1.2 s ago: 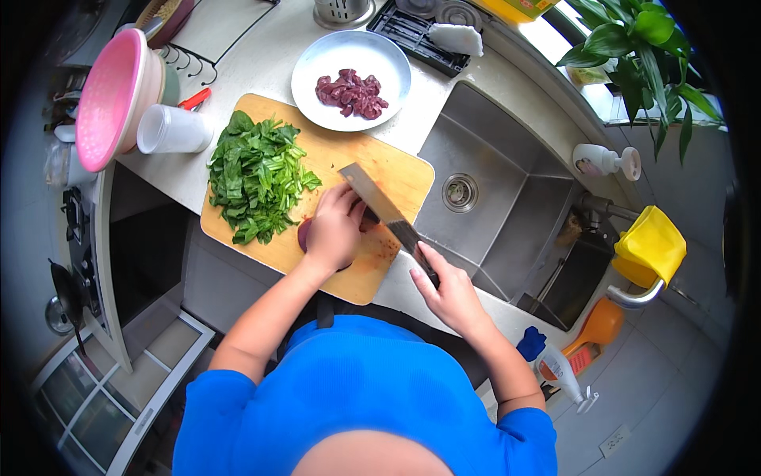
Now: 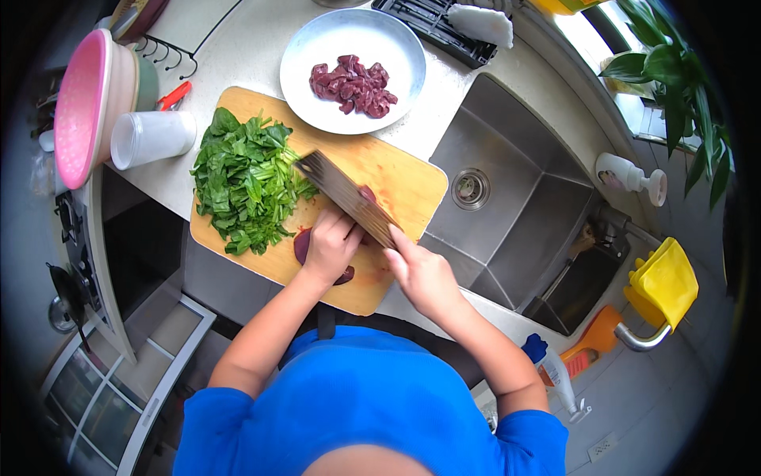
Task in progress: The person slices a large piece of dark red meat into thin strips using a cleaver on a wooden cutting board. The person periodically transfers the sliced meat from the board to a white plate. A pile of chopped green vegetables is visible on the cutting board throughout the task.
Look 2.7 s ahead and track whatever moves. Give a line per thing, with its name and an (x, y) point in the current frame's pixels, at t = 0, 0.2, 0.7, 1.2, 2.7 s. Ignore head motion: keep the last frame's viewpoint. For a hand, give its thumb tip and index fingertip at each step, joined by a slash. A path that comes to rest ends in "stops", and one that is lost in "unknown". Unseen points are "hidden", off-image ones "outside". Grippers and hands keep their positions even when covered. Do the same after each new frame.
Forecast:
steel cleaver: (354, 206) (393, 213) (388, 234) (384, 233) (349, 209)
thin slice of red meat: (367, 194) (398, 205) (395, 197) stops
right hand: (387, 255)/(394, 225) (424, 273)/(427, 246) (423, 296)/(427, 268) (416, 296)/(425, 266) (370, 263)/(386, 227)

